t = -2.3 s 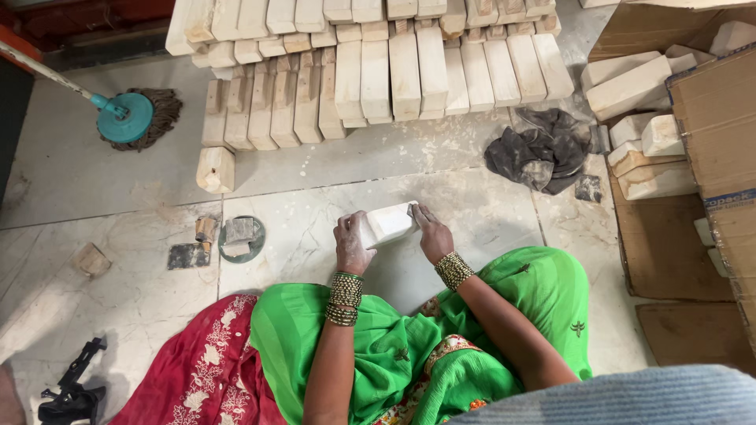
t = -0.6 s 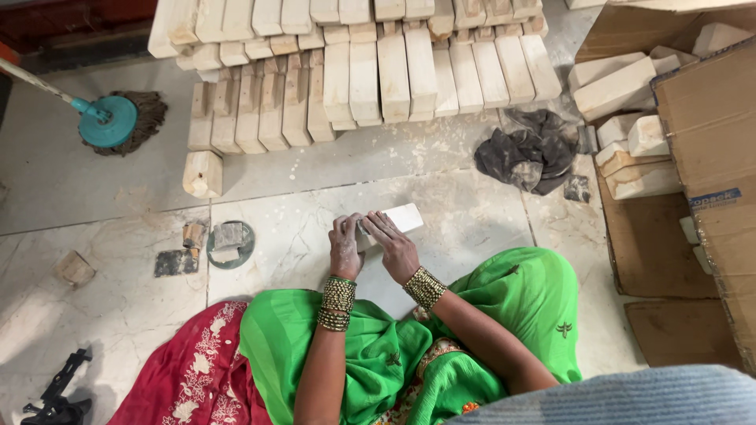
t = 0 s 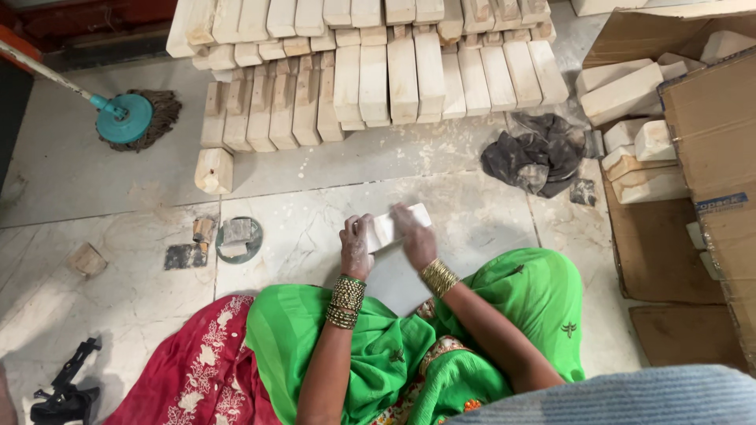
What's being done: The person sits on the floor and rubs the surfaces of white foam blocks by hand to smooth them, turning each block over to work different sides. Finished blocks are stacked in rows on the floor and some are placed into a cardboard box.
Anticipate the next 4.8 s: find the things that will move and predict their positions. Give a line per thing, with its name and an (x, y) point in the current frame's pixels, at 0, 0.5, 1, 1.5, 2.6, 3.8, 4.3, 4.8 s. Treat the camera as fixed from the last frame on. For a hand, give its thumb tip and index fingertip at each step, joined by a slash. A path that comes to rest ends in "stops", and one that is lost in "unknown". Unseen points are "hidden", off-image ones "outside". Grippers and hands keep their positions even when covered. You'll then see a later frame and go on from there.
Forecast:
white foam block: (396, 227) (393, 226) (395, 223) (387, 223) (374, 223) (379, 228) (376, 233) (383, 232)
small dark sandpaper piece: (398, 215) (395, 220) (428, 216) (424, 216) (395, 223) (409, 216) (401, 220) (440, 211)
left hand: (363, 249)/(371, 216) (368, 251)/(365, 216) (372, 249)/(366, 210) (387, 246)/(383, 213) (373, 250)/(344, 215) (374, 253)/(362, 218) (373, 251)/(357, 226) (371, 239)/(356, 213)
right hand: (401, 223)/(389, 205) (408, 228)/(385, 208) (434, 216)/(425, 201) (432, 213)/(423, 198) (408, 233)/(392, 215) (418, 222)/(399, 200) (414, 227)/(396, 207) (442, 205)/(436, 195)

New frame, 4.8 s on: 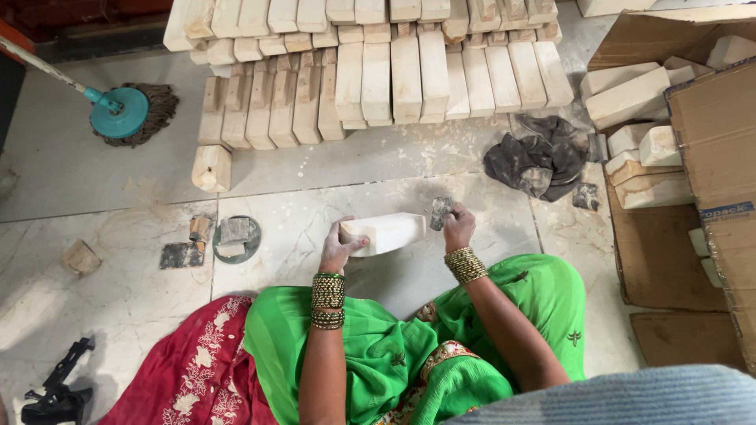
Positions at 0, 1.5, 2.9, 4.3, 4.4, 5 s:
small dark sandpaper piece: (441, 213) (412, 228) (402, 232) (425, 226) (436, 219) (411, 228)
left hand: (371, 240)/(356, 213) (374, 234)/(358, 211) (376, 232)/(358, 212) (377, 230)/(358, 209) (378, 232)/(360, 207) (390, 255)/(357, 201)
right hand: (443, 207)/(437, 196) (407, 217)/(408, 212) (399, 220)/(399, 215) (420, 212)/(422, 205) (427, 207)/(430, 200) (417, 231)/(407, 213)

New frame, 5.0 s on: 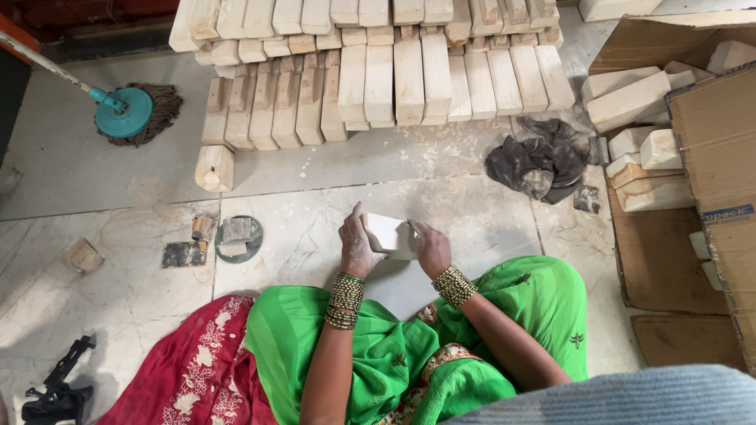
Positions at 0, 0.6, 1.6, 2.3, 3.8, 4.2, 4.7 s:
white foam block: (390, 236) (391, 234) (391, 234) (396, 236) (398, 229) (389, 219) (380, 221)
small dark sandpaper piece: (412, 229) (414, 231) (416, 225) (432, 231) (379, 238) (421, 227) (394, 254)
left hand: (391, 256)/(359, 202) (392, 256)/(370, 214) (391, 257)/(366, 216) (383, 253)/(368, 214) (396, 243)/(364, 212) (380, 233)/(345, 187) (401, 240)/(358, 206)
right hand: (419, 233)/(408, 215) (415, 241)/(412, 211) (415, 226)/(411, 204) (432, 226)/(422, 208) (399, 249)/(380, 222) (429, 223)/(416, 203) (395, 254)/(384, 242)

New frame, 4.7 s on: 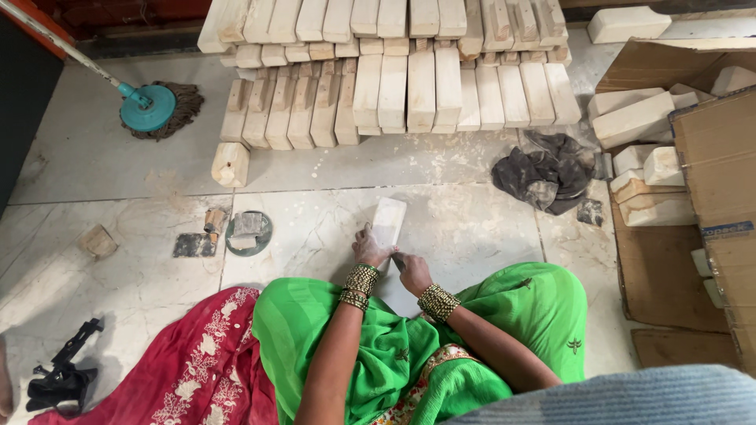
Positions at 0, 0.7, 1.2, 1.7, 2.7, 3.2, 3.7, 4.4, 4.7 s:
small dark sandpaper piece: (398, 259) (435, 220) (383, 242) (420, 230) (424, 230) (405, 233) (420, 229) stops
left hand: (405, 245)/(365, 210) (380, 240)/(361, 219) (376, 236)/(359, 224) (375, 228)/(362, 218) (371, 228)/(362, 219) (368, 226)/(363, 220) (371, 225)/(364, 217) (388, 243)/(355, 208) (391, 247)/(360, 209)
right hand: (399, 258)/(388, 246) (435, 221)/(430, 201) (395, 258)/(381, 228) (429, 239)/(419, 210) (429, 242)/(420, 207) (423, 248)/(400, 215) (431, 238)/(415, 218) stops

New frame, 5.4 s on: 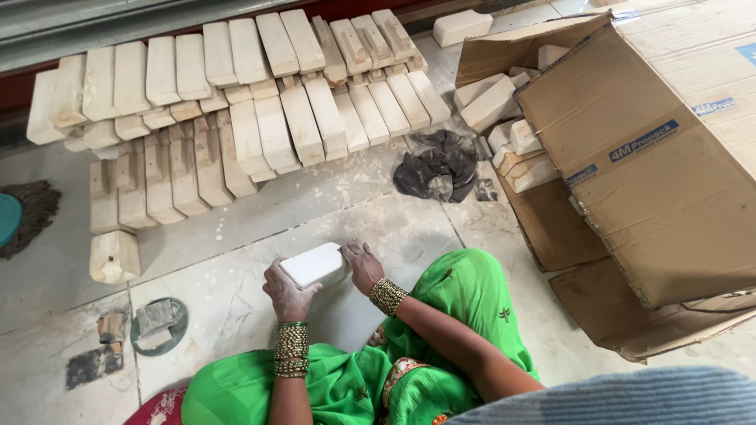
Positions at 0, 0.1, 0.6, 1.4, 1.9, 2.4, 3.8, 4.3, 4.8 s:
white foam block: (312, 266) (310, 268) (310, 270) (312, 270) (308, 269) (316, 267) (324, 265) (330, 264) (335, 256)
small dark sandpaper piece: (344, 251) (342, 254) (340, 263) (337, 267) (339, 257) (355, 252) (355, 246) (364, 246) (373, 241)
left hand: (322, 285)/(282, 258) (320, 285)/(280, 260) (319, 286)/(278, 262) (319, 287)/(278, 264) (320, 286)/(279, 262) (326, 286)/(283, 262) (332, 286)/(294, 259) (329, 287)/(295, 256) (327, 285)/(301, 249)
right hand: (353, 263)/(338, 241) (351, 265)/(337, 243) (350, 266)/(338, 247) (346, 266)/(336, 249) (353, 267)/(338, 245) (358, 264)/(348, 247) (367, 253)/(348, 226) (370, 248)/(354, 232) (375, 246)/(360, 224)

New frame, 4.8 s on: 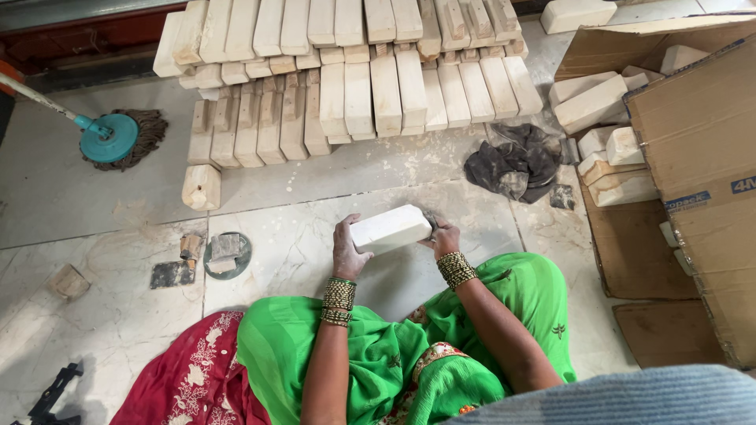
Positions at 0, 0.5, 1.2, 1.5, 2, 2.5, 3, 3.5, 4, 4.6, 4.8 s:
white foam block: (389, 229) (388, 228) (383, 230) (380, 236) (370, 247) (368, 245) (370, 243) (368, 240) (365, 245) (372, 236) (381, 232)
small dark sandpaper piece: (429, 223) (421, 217) (412, 219) (402, 225) (397, 227) (393, 228) (388, 235) (386, 234) (395, 222) (397, 223) (402, 217)
left hand: (376, 255)/(359, 215) (357, 254)/(360, 225) (382, 255)/(361, 219) (393, 252)/(369, 219) (399, 253)/(382, 220) (395, 252)/(379, 220) (391, 243)/(375, 217) (388, 246)/(367, 217) (391, 251)/(373, 218) stops
right hand: (429, 228)/(419, 204) (421, 219)/(413, 199) (415, 220)/(405, 202) (403, 225)/(395, 212) (404, 243)/(392, 215) (403, 248)/(386, 219) (401, 249)/(385, 221) (403, 250)/(384, 220) (405, 244)/(388, 216) (411, 238)/(394, 209) (414, 233)/(395, 210)

